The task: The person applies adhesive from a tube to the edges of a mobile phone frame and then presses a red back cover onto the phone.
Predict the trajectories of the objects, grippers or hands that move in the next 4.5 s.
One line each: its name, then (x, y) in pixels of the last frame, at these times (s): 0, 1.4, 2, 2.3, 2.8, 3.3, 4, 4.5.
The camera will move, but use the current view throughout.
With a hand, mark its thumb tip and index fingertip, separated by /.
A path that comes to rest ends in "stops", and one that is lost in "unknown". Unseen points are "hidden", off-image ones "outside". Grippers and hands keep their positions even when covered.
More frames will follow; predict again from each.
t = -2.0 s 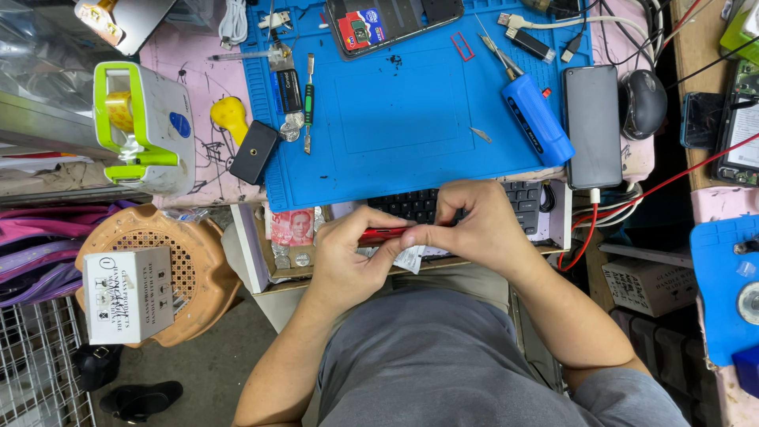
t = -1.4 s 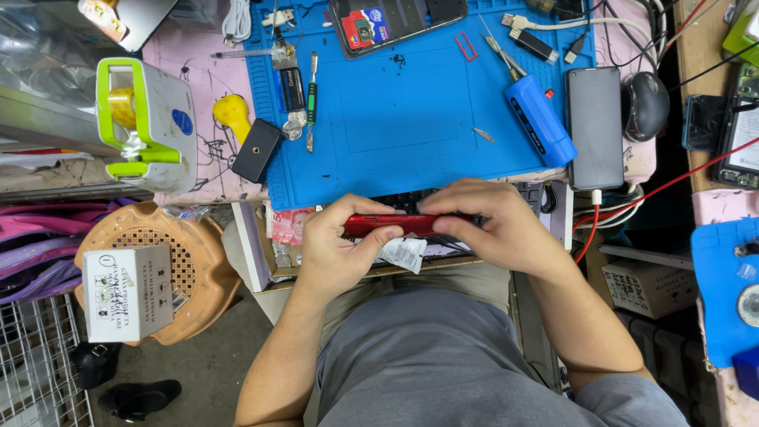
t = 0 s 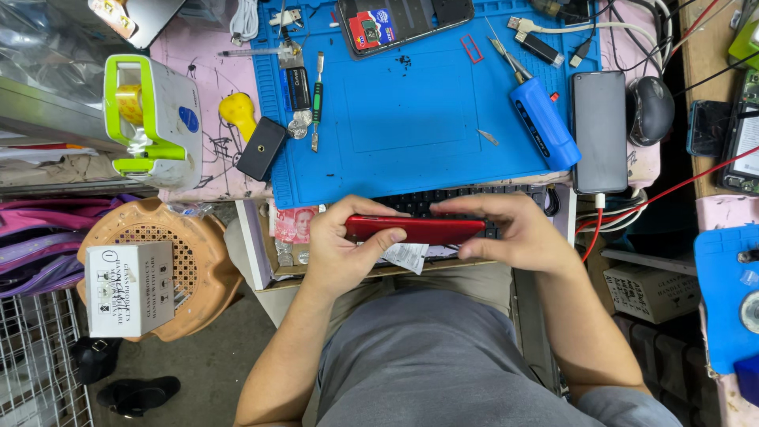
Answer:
red mobile phone: (415, 230) (419, 217) (424, 216) (430, 209) (438, 216) (436, 244) (437, 253) (445, 226)
left hand: (401, 232)/(391, 216) (402, 191)/(394, 211) (409, 178)/(394, 200) (427, 215)/(411, 230) (429, 242)/(387, 131) (427, 195)/(424, 158) (414, 181)/(431, 162) (438, 218)/(412, 229)
right hand: (461, 244)/(447, 205) (418, 213)/(408, 198) (426, 210)/(413, 195) (434, 207)/(423, 196) (449, 210)/(430, 199) (445, 230)/(426, 217) (444, 239)/(426, 230) (444, 227)/(437, 210)

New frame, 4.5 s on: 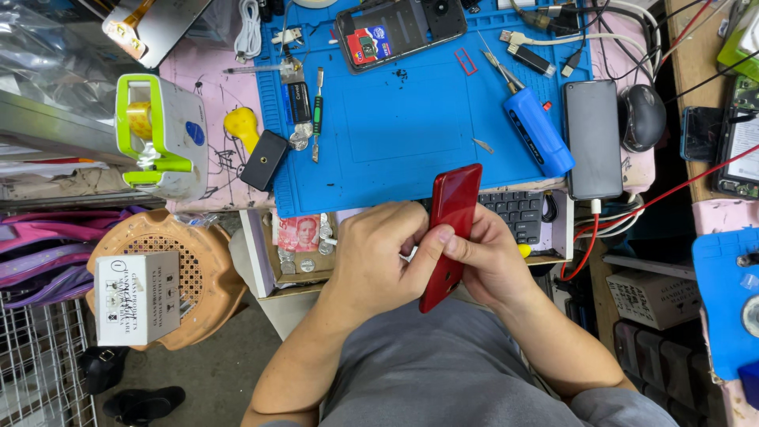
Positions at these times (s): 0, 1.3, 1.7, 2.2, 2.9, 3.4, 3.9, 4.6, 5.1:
red mobile phone: (449, 235) (458, 241) (458, 249) (451, 274) (454, 241) (451, 242) (500, 208) (478, 231) (480, 223)
left hand: (443, 227)/(417, 238) (442, 233)/(415, 255) (431, 226)/(408, 148) (442, 181)/(433, 187) (416, 202)/(411, 204) (426, 215)/(431, 206) (450, 232)/(436, 240) (460, 233)/(443, 246) (465, 204)/(443, 218)
right hand: (449, 236)/(441, 219) (464, 230)/(458, 208) (469, 221)/(455, 201) (458, 241)/(439, 225) (439, 250)/(448, 227) (439, 256)/(445, 215) (496, 201)/(497, 167) (482, 212)/(474, 186) (483, 211)/(477, 183)

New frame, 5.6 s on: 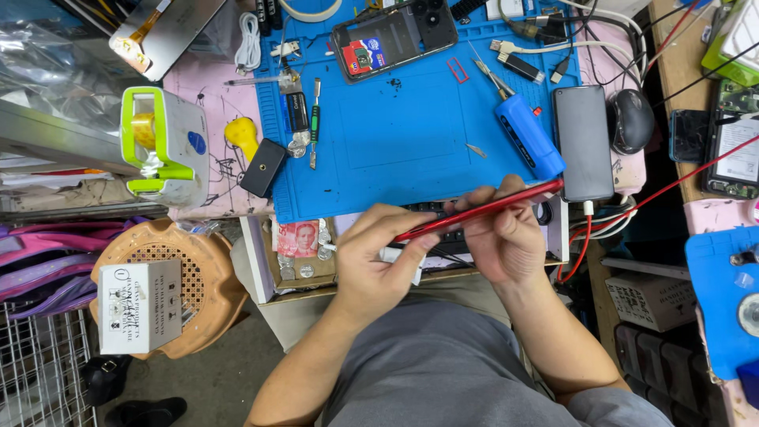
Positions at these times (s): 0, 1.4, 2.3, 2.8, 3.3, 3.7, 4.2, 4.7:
red mobile phone: (478, 211) (423, 238) (420, 243) (421, 241) (422, 241) (408, 248) (409, 244) (450, 280)
left hand: (436, 238)/(430, 219) (392, 217)/(392, 215) (403, 210)/(385, 220) (374, 200)/(376, 203) (376, 218)/(373, 197) (324, 205)/(327, 221) (392, 226)/(392, 216) (421, 212)/(432, 220)
right hand: (511, 216)/(504, 197) (427, 244)/(427, 228) (423, 246)/(428, 231) (424, 245)/(429, 230) (432, 246)/(437, 231) (427, 248)/(426, 233) (429, 243)/(427, 230) (460, 250)/(407, 259)

